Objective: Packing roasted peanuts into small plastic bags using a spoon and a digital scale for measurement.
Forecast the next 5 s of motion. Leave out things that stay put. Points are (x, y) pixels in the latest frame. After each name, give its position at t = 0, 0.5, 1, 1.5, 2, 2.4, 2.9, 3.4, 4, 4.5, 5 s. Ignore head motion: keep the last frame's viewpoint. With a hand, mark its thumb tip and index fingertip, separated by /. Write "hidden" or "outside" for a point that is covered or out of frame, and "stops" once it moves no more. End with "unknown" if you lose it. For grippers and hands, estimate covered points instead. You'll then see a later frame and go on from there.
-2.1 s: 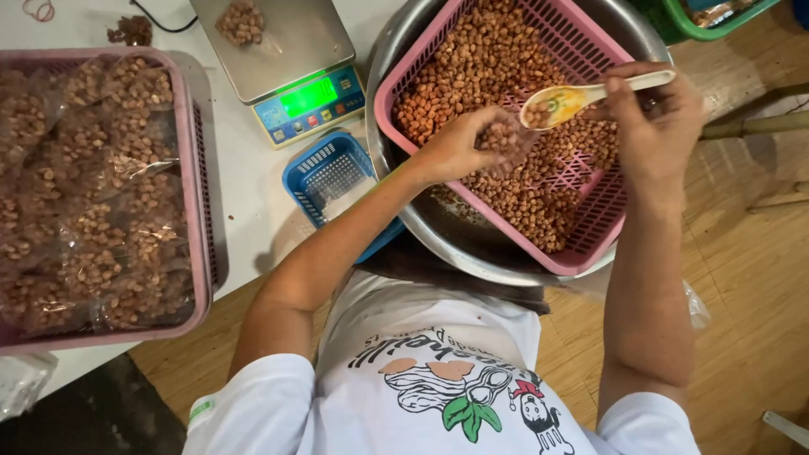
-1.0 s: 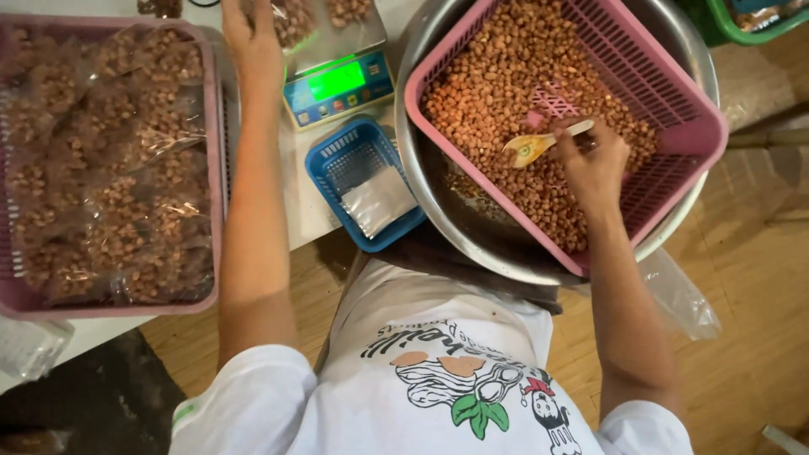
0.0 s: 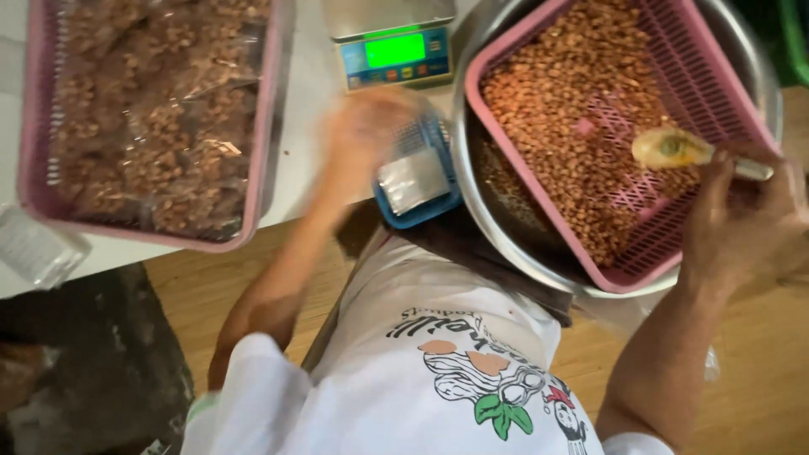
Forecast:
white plastic soup spoon: (693, 153) (642, 166) (594, 140) (675, 111) (684, 112) (711, 121) (658, 174) (637, 166) (672, 127) (592, 131) (673, 104)
small clear peanut bag: outside outside outside outside outside outside outside (373, 4) hidden hidden hidden
small clear peanut bag: hidden hidden (413, 137) (564, 131) (610, 141) (607, 153) hidden hidden hidden outside outside
small clear peanut bag: hidden hidden hidden hidden hidden hidden hidden hidden hidden (417, 131) (575, 133)
left hand: (394, 127)/(396, 97) (356, 131)/(344, 97) (407, 134)/(407, 135) (546, 149)/(551, 142) (580, 165)/(603, 127) (597, 165)/(602, 151) outside outside (403, 155)/(397, 126) (402, 124)/(412, 127) (557, 147)/(555, 137)
right hand: (724, 159)/(741, 144) (677, 162)/(671, 150) (584, 143)/(587, 141) (703, 102)/(715, 98) (712, 99)/(720, 97) (753, 110)/(760, 107) (691, 169)/(694, 164) (664, 161)/(670, 156) (707, 116)/(705, 115) (590, 124)/(591, 120) (699, 92)/(710, 86)

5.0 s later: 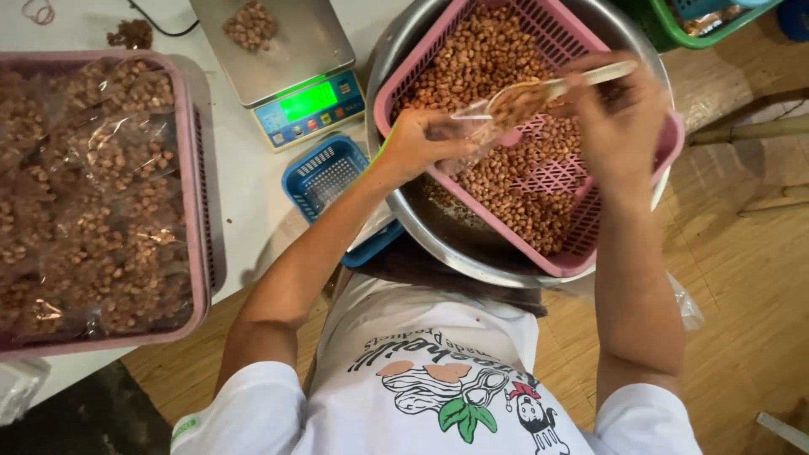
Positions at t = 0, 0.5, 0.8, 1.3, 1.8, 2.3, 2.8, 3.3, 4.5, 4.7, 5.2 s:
white plastic soup spoon: (552, 90) (578, 84) (584, 120) (545, 148) (509, 103) (489, 121) (564, 128) (541, 81) (538, 104) (571, 75) (534, 94)
small clear peanut bag: (250, 25) (250, 25) (250, 25) (244, 34) (417, 137) (446, 164) (120, 179) hidden hidden hidden hidden
small clear peanut bag: (470, 136) (488, 129) (403, 62) (304, 27) stops
small clear peanut bag: hidden hidden hidden hidden hidden hidden hidden hidden (407, 135) (461, 130) (496, 132)
left hand: (470, 148)/(469, 139) (495, 150)/(502, 122) (426, 62)/(426, 55) (262, 49)/(254, 40) (426, 170)/(418, 95) (457, 191)/(454, 122) (183, 169)/(153, 144) (352, 194)/(332, 169) (409, 139)/(415, 134) (464, 145)/(461, 134) (488, 155)/(503, 126)
right hand: (570, 74)/(576, 68) (600, 67)/(604, 63) (607, 112)/(612, 102) (562, 141)/(567, 133) (496, 104)/(483, 103) (479, 159)/(477, 127) (524, 117)/(526, 89) (559, 76)/(563, 70) (557, 88)/(554, 86) (590, 58)/(592, 56) (551, 84)/(547, 85)

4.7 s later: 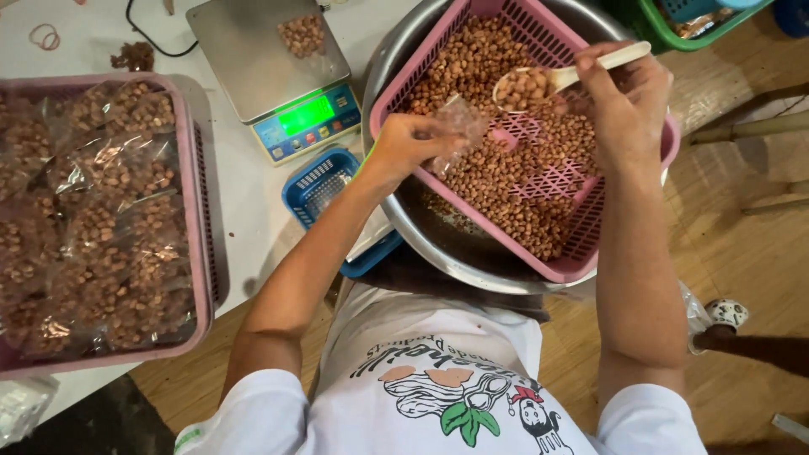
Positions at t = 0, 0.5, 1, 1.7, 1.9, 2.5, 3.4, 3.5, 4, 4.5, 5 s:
white plastic soup spoon: (562, 77) (526, 96) (567, 111) (504, 151) (525, 140) (576, 117) (545, 110) (561, 89) (495, 114) (494, 122) (521, 93)
small clear peanut bag: (301, 35) (301, 35) (301, 35) (319, 55) (371, 87) (491, 153) hidden hidden hidden hidden hidden
small clear peanut bag: (455, 133) (490, 134) (429, 104) (278, 62) (242, 52) stops
small clear peanut bag: hidden hidden hidden hidden hidden hidden hidden hidden hidden (317, 128) (431, 128)
left hand: (459, 147)/(456, 138) (484, 158)/(498, 129) (440, 98)/(440, 93) (299, 31)/(295, 24) (367, 70)/(356, 32) (479, 177)/(503, 103) (262, 166)/(254, 146) (330, 194)/(312, 176) (335, 196)/(330, 187) (313, 147)/(326, 143) (437, 142)/(435, 143)
right hand: (581, 60)/(583, 57) (542, 86)/(539, 87) (591, 100)/(595, 92) (521, 143)/(521, 138) (540, 131)/(544, 128) (601, 103)/(605, 99) (563, 98)/(576, 101) (578, 79)/(586, 81) (512, 102)/(506, 102) (495, 120)/(494, 117) (539, 79)/(537, 77)

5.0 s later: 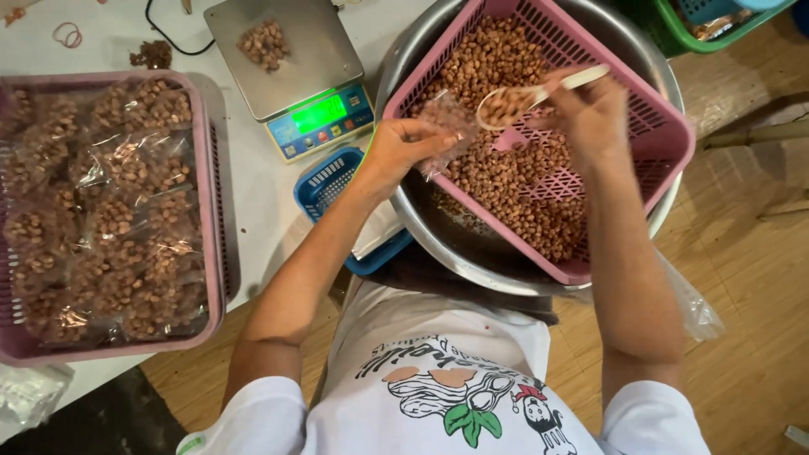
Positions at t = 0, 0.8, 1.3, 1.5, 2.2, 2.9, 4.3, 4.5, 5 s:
white plastic soup spoon: (533, 96) (559, 87) (551, 132) (536, 145) (491, 118) (470, 133) (530, 135) (524, 139) (540, 111)
small clear peanut bag: (263, 44) (263, 44) (263, 44) (263, 44) (444, 159) (443, 172) hidden hidden hidden
small clear peanut bag: (442, 130) (490, 137) (373, 81) (311, 52) stops
small clear peanut bag: hidden hidden hidden hidden hidden hidden hidden (363, 175) (457, 154)
left hand: (449, 144)/(447, 145) (494, 154)/(505, 122) unknown
right hand: (551, 82)/(550, 80) (577, 74)/(578, 80) (569, 125)/(570, 119) (553, 138)/(554, 132) (473, 132)/(476, 129) (469, 156)/(465, 137) (522, 149)/(538, 148) (518, 140)/(521, 137) (553, 97)/(559, 92)

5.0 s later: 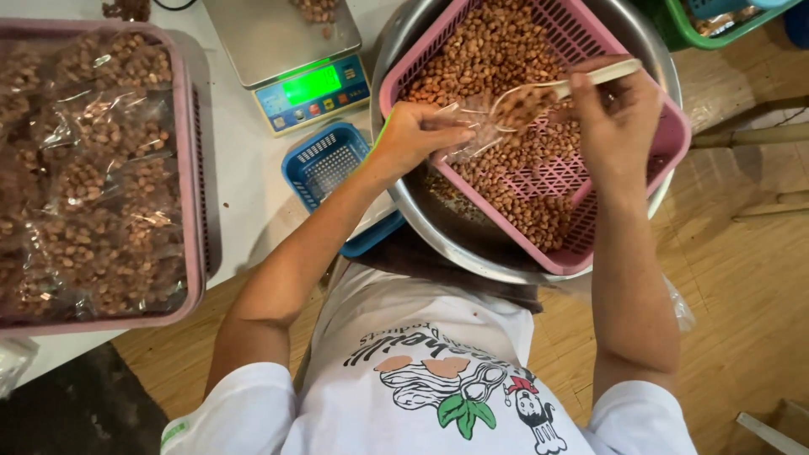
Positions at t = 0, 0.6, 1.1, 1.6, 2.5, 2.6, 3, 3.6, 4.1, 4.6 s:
white plastic soup spoon: (556, 91) (601, 82) (582, 118) (553, 128) (575, 108) (540, 114) (515, 110) (554, 80) (618, 66) (563, 111)
small clear peanut bag: (468, 130) (516, 126) hidden hidden hidden hidden (240, 5) (240, 5) (240, 5) hidden
small clear peanut bag: hidden hidden hidden hidden hidden hidden (385, 157) (499, 123) (496, 114) (317, 18)
left hand: (467, 136)/(471, 127) (510, 148)/(524, 105) (377, 17)/outside (295, 5)/(292, 7) (363, 182)/(349, 170) (361, 178)/(352, 176) (383, 140)/(388, 132) (497, 138)/(504, 107) (492, 95)/(495, 92) (276, 45)/outside
right hand: (571, 76)/(579, 72) (623, 69)/(625, 66) (605, 110)/(610, 106) (576, 121)/(581, 111) (596, 98)/(589, 94) (548, 104)/(550, 103) (514, 104)/(516, 102) (571, 67)/(573, 66) (650, 51)/(653, 50) (587, 96)/(594, 84)

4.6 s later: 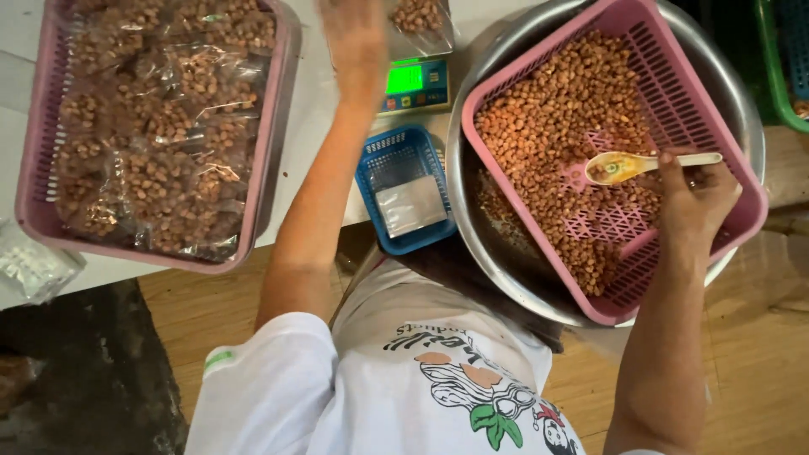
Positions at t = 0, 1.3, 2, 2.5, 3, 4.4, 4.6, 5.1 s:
white plastic soup spoon: (638, 164) (643, 117) (613, 159) (584, 138) (603, 148) (581, 171) (576, 179) (663, 158)
small clear peanut bag: (416, 15) (416, 15) (416, 15) (416, 15) (416, 15) (416, 15) (398, 17) (535, 157)
small clear peanut bag: hidden hidden hidden hidden (526, 155) (371, 15) (385, 19) (385, 19)
left hand: (373, 35)/outside (558, 200)/(565, 126) (222, 56)/(188, 33) (399, 175)/(393, 176) (498, 163)/(494, 164) (403, 43)/(418, 8) (413, 13)/(409, 5) (529, 185)/(559, 122)
right hand: (668, 155)/(679, 145) (698, 118)/(683, 117) (639, 143)/(649, 148) (587, 140)/(588, 135) (627, 140)/(625, 136) (600, 173)/(600, 163) (592, 175)/(597, 168) (685, 158)/(693, 158)

